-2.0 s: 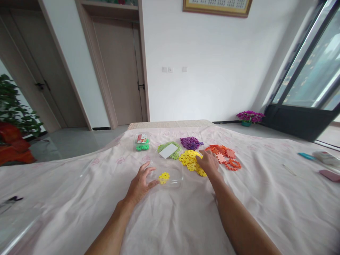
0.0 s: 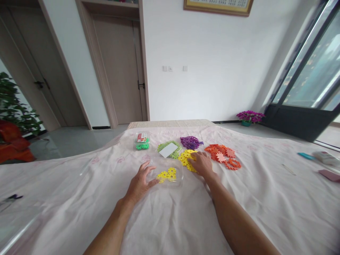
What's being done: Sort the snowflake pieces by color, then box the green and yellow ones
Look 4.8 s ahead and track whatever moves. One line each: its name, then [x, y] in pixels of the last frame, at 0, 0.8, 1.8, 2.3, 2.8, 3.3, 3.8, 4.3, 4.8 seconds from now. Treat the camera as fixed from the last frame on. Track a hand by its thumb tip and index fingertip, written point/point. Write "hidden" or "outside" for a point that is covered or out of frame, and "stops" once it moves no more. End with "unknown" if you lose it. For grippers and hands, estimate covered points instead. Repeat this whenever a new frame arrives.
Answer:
yellow snowflake pieces: hidden [192, 159] [178, 155] [156, 172] [156, 172] [156, 172] [156, 172] [156, 172] hidden
yellow snowflake pieces: hidden hidden hidden hidden hidden hidden hidden [193, 166] [183, 158]
right hand: [191, 159]/[191, 156] [189, 160]/[192, 158] [179, 157]/[182, 157] [184, 164]/[182, 157] [184, 164]/[183, 161] [190, 152]/[189, 157] [192, 164]/[189, 159] [196, 173]/[192, 165] [185, 161]/[185, 158]

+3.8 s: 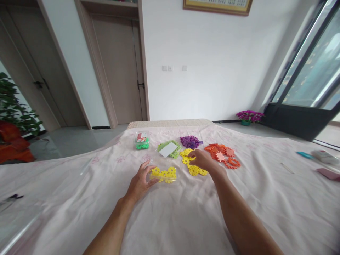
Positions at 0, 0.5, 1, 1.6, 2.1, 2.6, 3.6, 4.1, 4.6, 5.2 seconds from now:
yellow snowflake pieces: hidden [193, 166] [183, 157] [171, 171] hidden hidden hidden hidden hidden hidden
yellow snowflake pieces: hidden hidden hidden hidden [204, 165] [192, 154] hidden hidden hidden hidden
yellow snowflake pieces: hidden hidden hidden hidden hidden hidden hidden [204, 164] [203, 156] hidden
right hand: [191, 163]/[188, 158] [195, 172]/[192, 164] [184, 160]/[185, 157] [206, 170]/[204, 159] [207, 171]/[206, 164] [190, 160]/[193, 159] [206, 167]/[207, 163] [203, 168]/[205, 165] [202, 158]/[208, 159] [194, 166]/[195, 156]

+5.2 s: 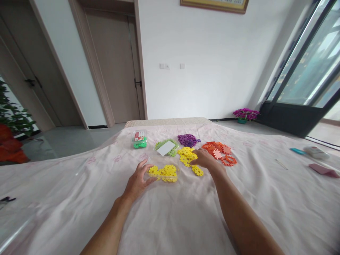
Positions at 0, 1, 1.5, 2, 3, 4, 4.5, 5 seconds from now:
right hand: [192, 164]/[192, 154] [194, 163]/[196, 158] [193, 166]/[195, 161] [192, 165]/[193, 162] [198, 174]/[197, 169] [189, 152]/[192, 151] [188, 154]/[191, 152] [186, 149]/[188, 150]

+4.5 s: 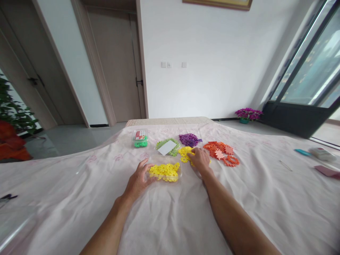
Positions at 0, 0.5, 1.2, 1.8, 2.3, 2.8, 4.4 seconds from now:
right hand: [190, 154]/[192, 152] [188, 149]/[190, 150] [180, 156]/[180, 150] [181, 156]/[182, 155] [182, 155]/[182, 153] [185, 153]/[184, 151] [185, 156]/[185, 156]

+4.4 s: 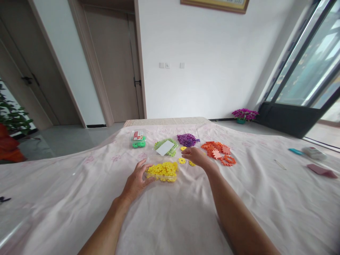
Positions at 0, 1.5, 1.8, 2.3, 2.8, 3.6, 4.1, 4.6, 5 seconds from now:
right hand: [183, 156]/[183, 156] [199, 158]/[197, 154] [198, 164]/[195, 159] [198, 159]/[197, 156] [195, 164]/[195, 158] [184, 154]/[182, 151] [187, 154]/[190, 148] [190, 157]/[188, 151] [191, 156]/[191, 154]

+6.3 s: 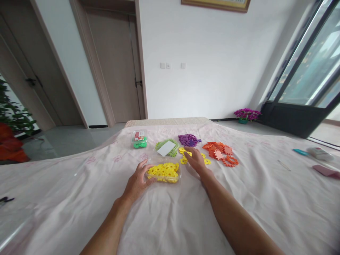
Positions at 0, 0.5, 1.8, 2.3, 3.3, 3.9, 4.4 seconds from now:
yellow snowflake pieces: hidden hidden hidden hidden hidden [198, 162] [190, 156]
right hand: [184, 153]/[182, 149] [195, 153]/[194, 148] unknown

